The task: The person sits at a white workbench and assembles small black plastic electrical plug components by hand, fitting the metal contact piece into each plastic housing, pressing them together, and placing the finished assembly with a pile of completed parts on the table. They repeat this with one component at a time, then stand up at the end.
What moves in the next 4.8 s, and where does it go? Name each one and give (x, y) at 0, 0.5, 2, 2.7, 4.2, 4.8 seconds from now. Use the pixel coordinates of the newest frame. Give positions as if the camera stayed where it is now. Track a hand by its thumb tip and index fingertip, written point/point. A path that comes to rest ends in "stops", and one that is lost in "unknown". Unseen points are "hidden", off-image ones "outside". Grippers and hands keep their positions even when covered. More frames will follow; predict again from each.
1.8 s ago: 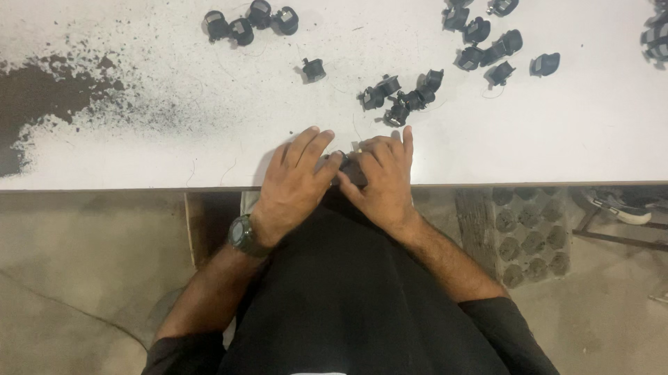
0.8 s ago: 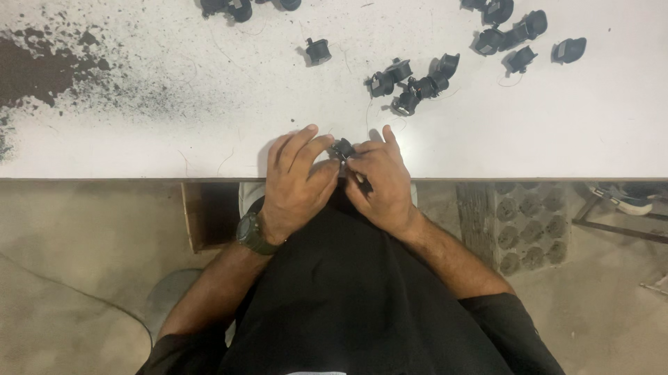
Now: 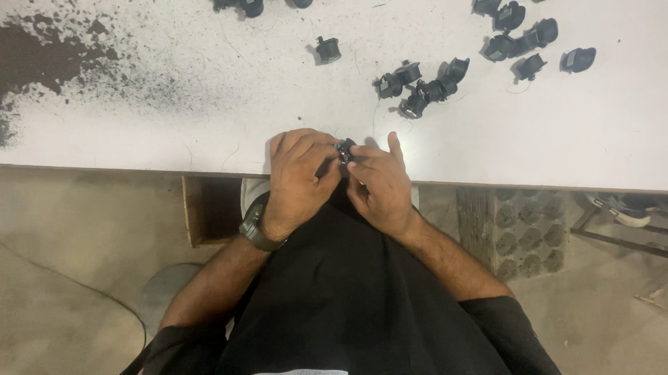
small black plastic plug component: (344, 150) (345, 144) (344, 164) (350, 167) hidden hidden
small black plastic plug component: (301, 2) (301, 2) hidden hidden (345, 114) (348, 154)
small blade tool with taped handle: (360, 180) (369, 125) (360, 144) (362, 191) (381, 108) (366, 137)
left hand: (334, 162)/(335, 155) (330, 152)/(331, 137) (325, 168)/(320, 164) (338, 175)/(331, 172) (332, 121)/(339, 108) (330, 171)/(329, 163)
right hand: (354, 170)/(352, 170) (356, 159)/(360, 139) (347, 177)/(353, 154) (355, 190)/(357, 180) (372, 146)/(374, 121) (345, 166)/(358, 146)

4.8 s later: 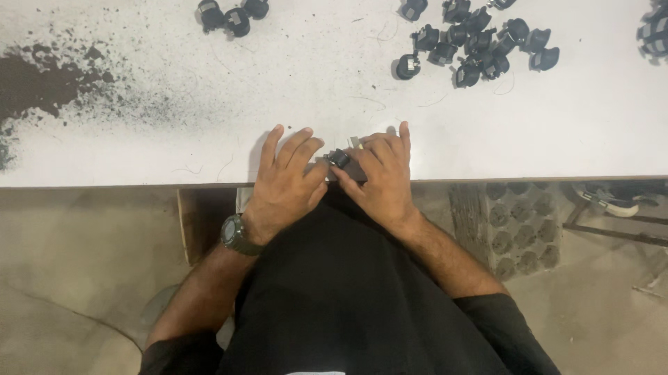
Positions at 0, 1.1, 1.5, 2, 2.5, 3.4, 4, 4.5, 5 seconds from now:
small blade tool with taped handle: (355, 142) (348, 186) (351, 186) (348, 186) (349, 186) (360, 143) (350, 144) (345, 144) (346, 147)
left hand: (322, 177)/(320, 169) (322, 171)/(322, 165) (321, 172)/(321, 169) (325, 177)/(326, 173) (323, 172)/(320, 168) (303, 170)/(294, 150) (283, 150)/(277, 149) (314, 169)/(317, 156) (323, 171)/(322, 164)
right hand: (337, 171)/(348, 151) (340, 185)/(344, 173) (342, 183)/(346, 175) (339, 182)/(343, 176) (342, 180)/(345, 179) (352, 175)/(351, 154) (335, 178)/(340, 154) (334, 180)/(339, 157) (332, 181)/(338, 160)

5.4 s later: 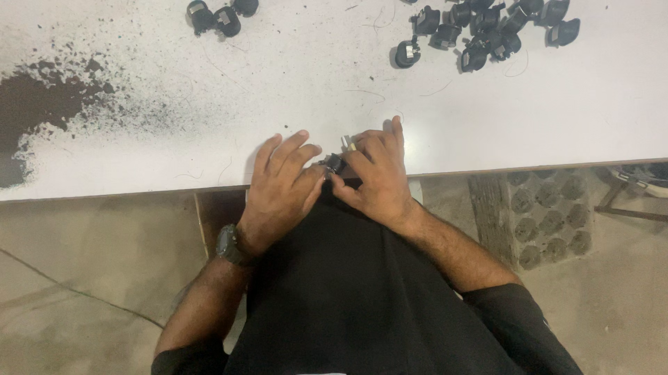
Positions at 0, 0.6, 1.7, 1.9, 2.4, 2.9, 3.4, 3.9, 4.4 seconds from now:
small black plastic plug component: (245, 5) (245, 5) outside (288, 48) (330, 151) (329, 152) (331, 157) stops
small blade tool with taped handle: (348, 144) (362, 152) (381, 129) (387, 126) (352, 133) (339, 174) (348, 137) (367, 172) (347, 183)
left hand: (323, 175)/(321, 168) (325, 170)/(318, 170) outside (304, 59)/(284, 63) (325, 162)/(323, 142) (327, 165)/(326, 143) (323, 168)/(309, 165) (320, 174)/(316, 167) (319, 174)/(315, 164)
right hand: (335, 178)/(342, 157) (351, 176)/(351, 162) (388, 138)/(391, 128) (391, 143)/(381, 135) (340, 168)/(342, 143) (338, 197)/(338, 192) (333, 172)/(340, 147) (359, 175)/(363, 163) (343, 183)/(342, 177)

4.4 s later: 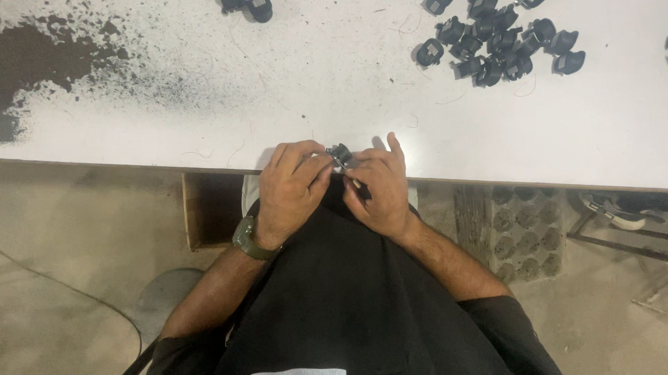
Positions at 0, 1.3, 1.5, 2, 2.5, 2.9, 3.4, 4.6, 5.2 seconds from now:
small black plastic plug component: (259, 9) (259, 9) (259, 9) (259, 9) (259, 9) (259, 9) (259, 9) (305, 77) (332, 157)
small blade tool with taped handle: (354, 180) (347, 175) (348, 175) (365, 173) (357, 138) (347, 145) (356, 181) (393, 132) (354, 141)
left hand: (329, 168)/(327, 157) (327, 166)/(327, 160) (328, 167)/(326, 163) (307, 162)/(301, 145) (317, 161)/(317, 157) (323, 161)/(322, 154) (324, 166)/(317, 166) (317, 86)/(304, 68) (347, 163)/(330, 135)
right hand: (350, 180)/(351, 173) (347, 181)/(349, 180) (347, 176)/(347, 176) (370, 187)/(360, 180) (343, 169)/(351, 149) (339, 175)/(344, 151) (348, 181)/(350, 168) (393, 151)/(387, 142) (343, 169)/(347, 150)

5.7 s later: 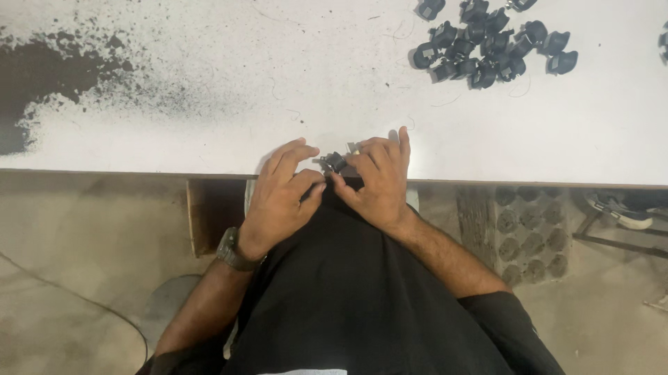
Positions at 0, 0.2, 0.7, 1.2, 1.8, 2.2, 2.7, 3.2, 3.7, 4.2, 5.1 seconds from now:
small blade tool with taped handle: (353, 148) (353, 144) (350, 184) (346, 185) (340, 181) (341, 179) (355, 141) (340, 151) (343, 149) (340, 150) (363, 153)
left hand: (322, 188)/(320, 181) (333, 189)/(321, 170) (320, 175)/(318, 166) (323, 174)/(322, 173) (320, 173)/(319, 169) (321, 177)/(322, 171) (324, 170)/(317, 139) (316, 166)/(314, 161) (310, 177)/(310, 172) (314, 174)/(313, 169) (328, 170)/(321, 169)
right hand: (336, 176)/(347, 158) (336, 179)/(347, 154) (341, 182)/(346, 174) (340, 183)/(342, 176) (339, 185)/(343, 185) (341, 179)/(341, 183) (340, 176)/(345, 153) (330, 185)/(333, 166) (332, 183)/(338, 163) (331, 183)/(336, 162) (353, 174)/(356, 161)

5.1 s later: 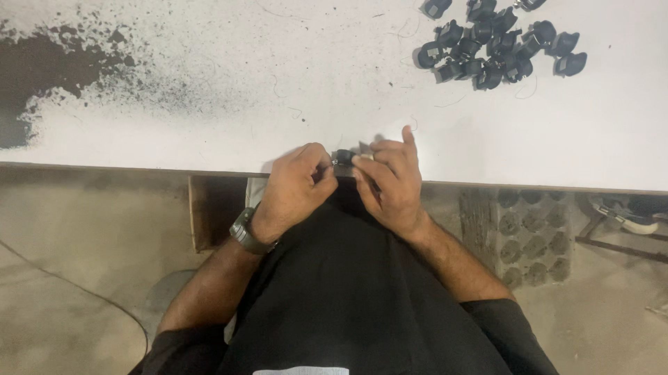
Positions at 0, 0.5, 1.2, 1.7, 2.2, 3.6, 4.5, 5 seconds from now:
small black plastic plug component: hidden hidden outside (160, 37) (344, 144) (342, 154) stops
small blade tool with taped handle: (365, 153) (358, 185) (386, 127) (379, 129) (372, 131) (365, 134) (357, 176) (356, 179)
left hand: (329, 170)/(322, 169) (332, 171)/(327, 170) outside (163, 51)/(178, 28) (353, 144)/(341, 136) (329, 182)/(318, 158) (332, 167)/(332, 161) (334, 164)/(332, 159)
right hand: (355, 174)/(358, 161) (352, 184)/(350, 178) (389, 144)/(385, 137) (240, 195)/(222, 191) (353, 174)/(362, 139) (345, 171)/(358, 147) (353, 173)/(355, 167) (350, 173)/(353, 169)

